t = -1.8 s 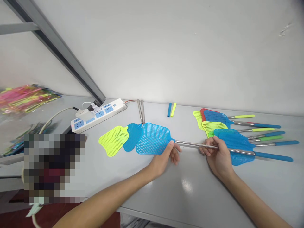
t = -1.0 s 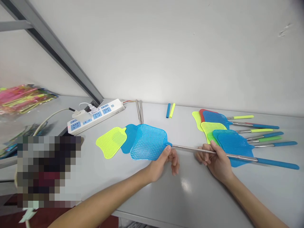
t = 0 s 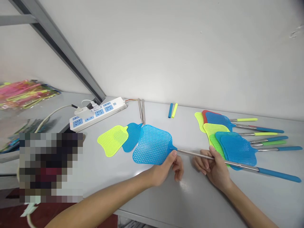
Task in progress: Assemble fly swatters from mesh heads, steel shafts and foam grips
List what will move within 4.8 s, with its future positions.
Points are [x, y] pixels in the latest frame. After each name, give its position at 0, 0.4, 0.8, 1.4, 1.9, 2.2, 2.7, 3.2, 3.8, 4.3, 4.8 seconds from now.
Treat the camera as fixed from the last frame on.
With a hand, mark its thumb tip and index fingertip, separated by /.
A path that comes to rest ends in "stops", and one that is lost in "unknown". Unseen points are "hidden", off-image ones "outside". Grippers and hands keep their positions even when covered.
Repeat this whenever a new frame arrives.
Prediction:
blue fly swatter with steel shaft and blue grip: [196, 155] [197, 155] [197, 153] [197, 153] [197, 152] [197, 153] [194, 154] [197, 151] [187, 159] [183, 166] [184, 171]
left hand: [174, 150]/[175, 171] [175, 150]/[177, 171] [176, 149]/[179, 168] [174, 146]/[180, 167] [174, 146]/[180, 166] [176, 146]/[181, 166] [186, 159]/[186, 176] [183, 154]/[187, 155] [178, 150]/[178, 169] [182, 156]/[173, 176] [186, 160]/[175, 185]
right hand: [210, 146]/[210, 168] [209, 146]/[208, 167] [210, 144]/[209, 165] [206, 145]/[208, 165] [206, 144]/[206, 163] [206, 144]/[206, 162] [201, 146]/[201, 163] [204, 144]/[205, 161] [193, 153]/[200, 177] [189, 160]/[201, 183] [188, 162]/[200, 194]

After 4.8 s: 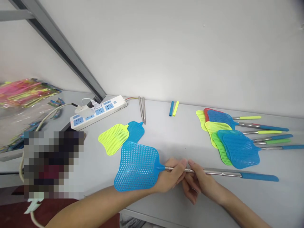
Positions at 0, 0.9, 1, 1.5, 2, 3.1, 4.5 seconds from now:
blue fly swatter with steel shaft and blue grip: [185, 170] [194, 160] [195, 160] [202, 146] [211, 145] [209, 150] [213, 154]
left hand: [187, 158]/[177, 183] [186, 161]/[185, 171] [189, 162]/[188, 168] [162, 133]/[167, 138] [167, 132]/[173, 133] [173, 140]/[175, 137] [179, 144]/[181, 141]
right hand: [190, 160]/[201, 193] [202, 145]/[214, 167] [203, 145]/[215, 166] [210, 140]/[220, 159] [218, 137]/[226, 156] [212, 144]/[218, 163] [209, 144]/[212, 166]

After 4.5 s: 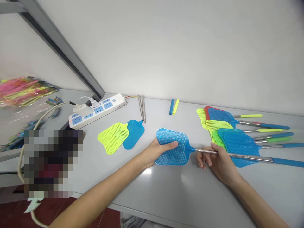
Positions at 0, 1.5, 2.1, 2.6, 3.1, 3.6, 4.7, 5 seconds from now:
right hand: [209, 143]/[213, 165] [208, 142]/[208, 159] [209, 142]/[208, 158] stops

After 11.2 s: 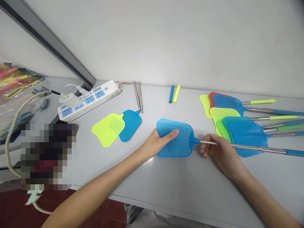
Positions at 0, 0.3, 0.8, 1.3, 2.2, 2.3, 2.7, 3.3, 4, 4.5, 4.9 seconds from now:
blue fly swatter with steel shaft and blue grip: [220, 144] [220, 146] [222, 148] [226, 152] [229, 150] [229, 148] [221, 140] [226, 148] [226, 150] [226, 148] [225, 147]
left hand: [179, 131]/[181, 131] [179, 132]/[181, 132] [180, 134]/[182, 133] [183, 137]/[187, 136] [188, 140]/[191, 139] [186, 140]/[189, 138] [180, 136]/[183, 134] [189, 144]/[191, 142] [189, 144]/[190, 142] [189, 143]/[191, 142] [188, 143]/[189, 140]
right hand: [209, 135]/[205, 149] [209, 136]/[214, 156] [209, 138]/[221, 160] [207, 139]/[215, 163] [206, 137]/[201, 157] [205, 137]/[203, 155] [229, 125]/[225, 137] [238, 132]/[240, 148] [240, 135]/[239, 152] [236, 132]/[238, 148] [235, 131]/[237, 147]

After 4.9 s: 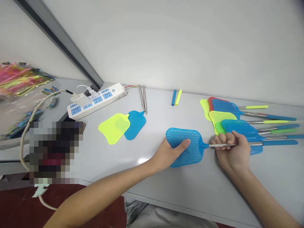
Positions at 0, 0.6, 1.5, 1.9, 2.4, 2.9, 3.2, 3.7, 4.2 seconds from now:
right hand: [232, 132]/[234, 146] [232, 132]/[234, 147] [228, 129]/[233, 142] stops

